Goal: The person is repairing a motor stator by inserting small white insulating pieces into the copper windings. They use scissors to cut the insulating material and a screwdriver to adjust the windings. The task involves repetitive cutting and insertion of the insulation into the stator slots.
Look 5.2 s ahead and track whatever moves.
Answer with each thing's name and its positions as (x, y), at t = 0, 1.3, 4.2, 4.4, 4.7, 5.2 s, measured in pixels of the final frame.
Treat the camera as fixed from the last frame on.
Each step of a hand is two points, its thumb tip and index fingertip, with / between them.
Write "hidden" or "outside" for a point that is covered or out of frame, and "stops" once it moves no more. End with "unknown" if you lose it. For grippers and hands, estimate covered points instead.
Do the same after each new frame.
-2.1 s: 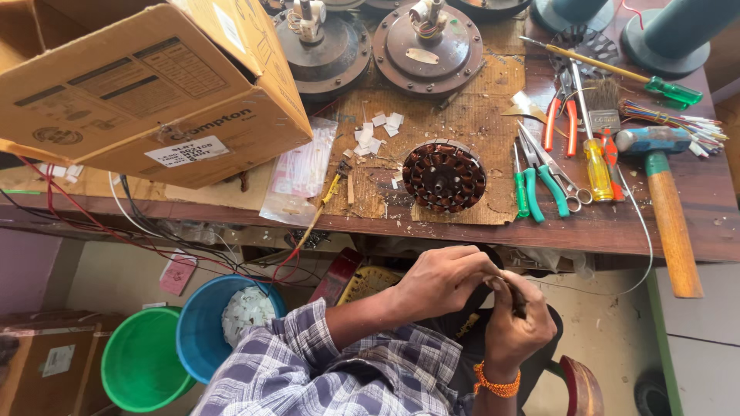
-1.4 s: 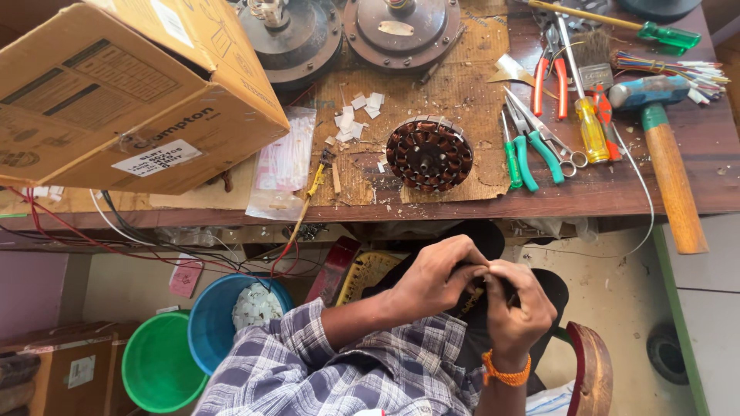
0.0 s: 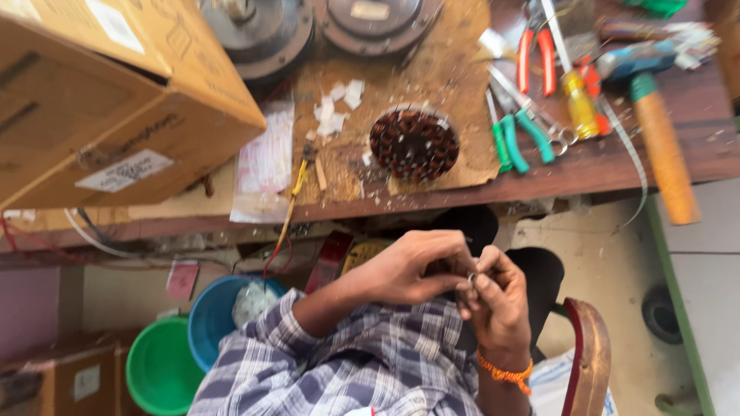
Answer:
copper-wound motor stator with shaft: (414, 144) (434, 162) hidden hidden (358, 147) (427, 159)
small white insulating piece: (472, 278) (489, 194) hidden hidden (412, 126) (454, 184)
left hand: (462, 286)/(464, 268) (442, 173)/(449, 127) unknown
right hand: (481, 276)/(482, 273) (495, 190)/(506, 190) (393, 108)/(414, 83) (400, 100)/(428, 74) (411, 141)/(420, 118) (460, 184)/(473, 185)

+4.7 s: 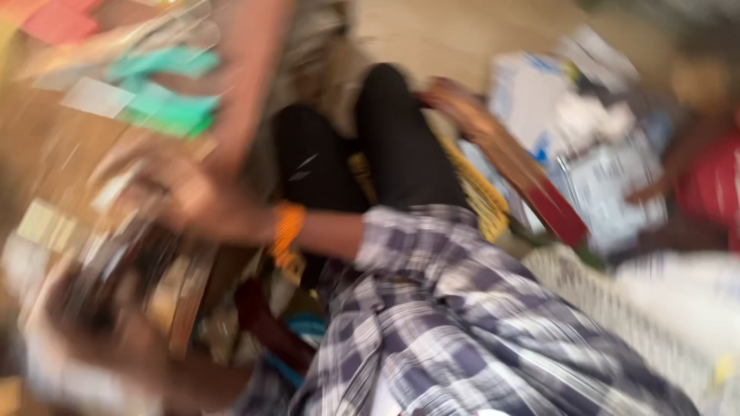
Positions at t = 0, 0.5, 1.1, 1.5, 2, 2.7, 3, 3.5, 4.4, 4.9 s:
copper-wound motor stator with shaft: (116, 268) (150, 218) (147, 205) (133, 194) (145, 195) (140, 185) (140, 185) (141, 185) (145, 184) (149, 186)
small white insulating piece: (112, 191) (202, 194) (174, 188) (166, 185) (183, 182) (136, 162) (137, 168) (140, 160) (153, 160) (160, 160)
left hand: (121, 262)/(66, 263) (171, 219)/(73, 219) (166, 196)/(67, 188) (152, 196)/(94, 187) (151, 182)/(100, 182) (148, 180)/(95, 180) (151, 181)/(97, 183) (151, 177)/(97, 182) (163, 180)/(108, 181) (168, 184)/(112, 184)
right hand: (133, 202)/(108, 171) (203, 191)/(213, 174) (169, 187)/(177, 169) (156, 194)/(169, 161) (167, 184)/(178, 152) (132, 156)/(128, 152) (137, 161)/(131, 161) (142, 159)/(136, 149) (153, 157)/(151, 148) (165, 152)/(155, 149)

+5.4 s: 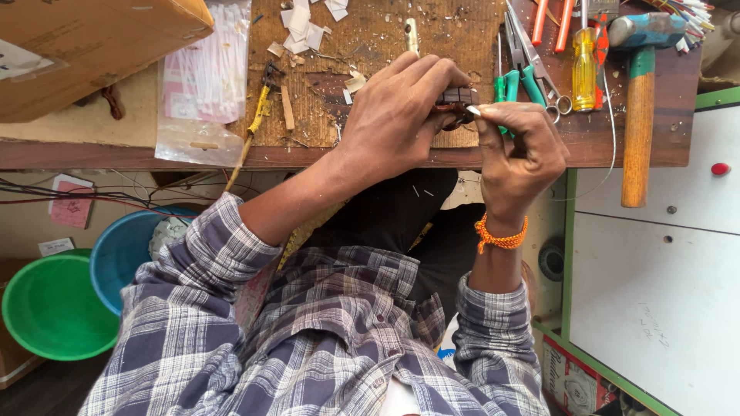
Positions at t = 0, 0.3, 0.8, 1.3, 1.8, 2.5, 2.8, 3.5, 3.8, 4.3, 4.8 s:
copper-wound motor stator with shaft: (451, 105) (451, 102) (452, 105) (449, 106) (450, 107) (439, 109) (426, 105) (439, 113) (448, 114) (447, 110) (428, 130)
small white insulating piece: (473, 111) (471, 108) (476, 111) (467, 117) (469, 113) (459, 112) (453, 115) (450, 126) (455, 123) (440, 133) (426, 142)
left hand: (449, 115)/(455, 83) (450, 114)/(454, 82) (446, 117)/(455, 83) (442, 120)/(454, 87) (440, 121)/(455, 86) (456, 122)/(462, 69) (436, 117)/(439, 84) (435, 131)/(442, 98) (440, 130)/(441, 97) (442, 127)/(446, 95) (419, 155)/(435, 107)
right hand: (475, 110)/(486, 109) (471, 108)/(485, 108) (476, 109)/(493, 110) (470, 112)/(483, 116) (472, 115)/(483, 108) (463, 113)/(475, 111) (455, 110)/(466, 112) (455, 129)/(465, 126) (461, 134)/(468, 126) (455, 126)/(460, 120) (425, 148)/(451, 112)

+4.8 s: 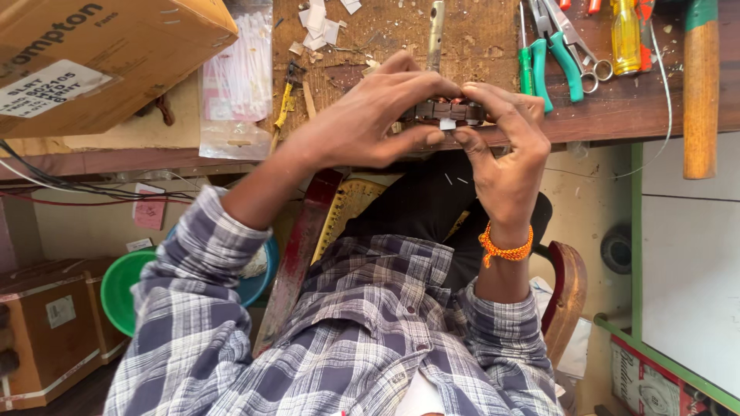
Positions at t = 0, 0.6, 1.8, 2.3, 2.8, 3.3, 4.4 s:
copper-wound motor stator with shaft: (447, 111) (446, 112) (435, 137) (430, 137) (440, 123) (433, 129) (441, 133)
small white insulating piece: (446, 124) (449, 125) (439, 160) hidden hidden hidden hidden
left hand: (439, 137)/(454, 87) (443, 134)/(437, 87) (443, 162)/(430, 121) (438, 166)/(418, 130) (446, 146)/(430, 105) (433, 148)/(437, 113) (428, 157)/(438, 121)
right hand: (446, 130)/(471, 90) (448, 134)/(472, 95) (445, 152)/(463, 118) (439, 155)/(454, 129) (446, 134)/(462, 106) (442, 139)/(456, 109) (516, 100)/(544, 71)

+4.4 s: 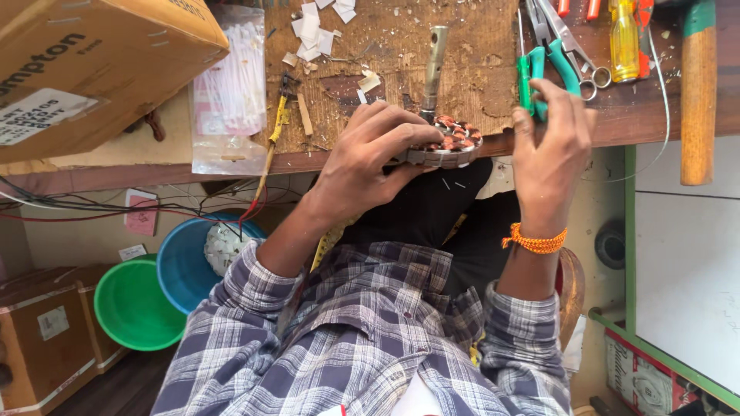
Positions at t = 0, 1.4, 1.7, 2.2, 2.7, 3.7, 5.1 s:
copper-wound motor stator with shaft: (439, 143) (424, 108) (427, 118) (435, 134) (427, 127) (426, 124) (374, 102)
green-handled screwdriver: (524, 81) (494, 239) (435, 251) (433, 247) (432, 246) (431, 247) (437, 239)
left hand: (426, 168)/(437, 133) (441, 134)/(435, 81) (441, 131)/(434, 95) (447, 149)/(441, 115) (436, 145)/(423, 114) (423, 135)/(425, 107) (367, 111)/(363, 66)
right hand: (514, 107)/(542, 78) (497, 236)/(505, 226) (445, 251)/(452, 233) (442, 245)/(446, 224) (442, 244)/(444, 224) (438, 244)/(438, 226) (425, 241)/(421, 224)

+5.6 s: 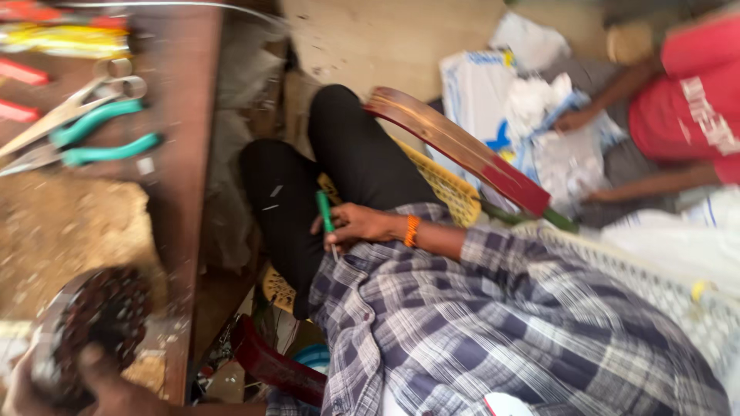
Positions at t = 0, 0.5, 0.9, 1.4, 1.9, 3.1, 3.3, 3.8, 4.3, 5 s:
copper-wound motor stator with shaft: (90, 329) (103, 303) (115, 279) (117, 270) (111, 272) (130, 268) (129, 269) (161, 265) (175, 256) (145, 276)
green-handled screwdriver: (326, 216) (338, 208) (265, 150) (68, 211) (78, 196) (181, 197) (170, 190) (215, 200) (186, 183) (122, 161)
right hand: (320, 242)/(306, 234) (329, 236)/(319, 227) (258, 202)/(255, 168) (73, 270)/(65, 224) (85, 249)/(69, 224) (140, 238)/(145, 207) (144, 236)/(149, 210) (180, 236)/(182, 209) (168, 232)/(175, 200) (120, 217)/(118, 184)

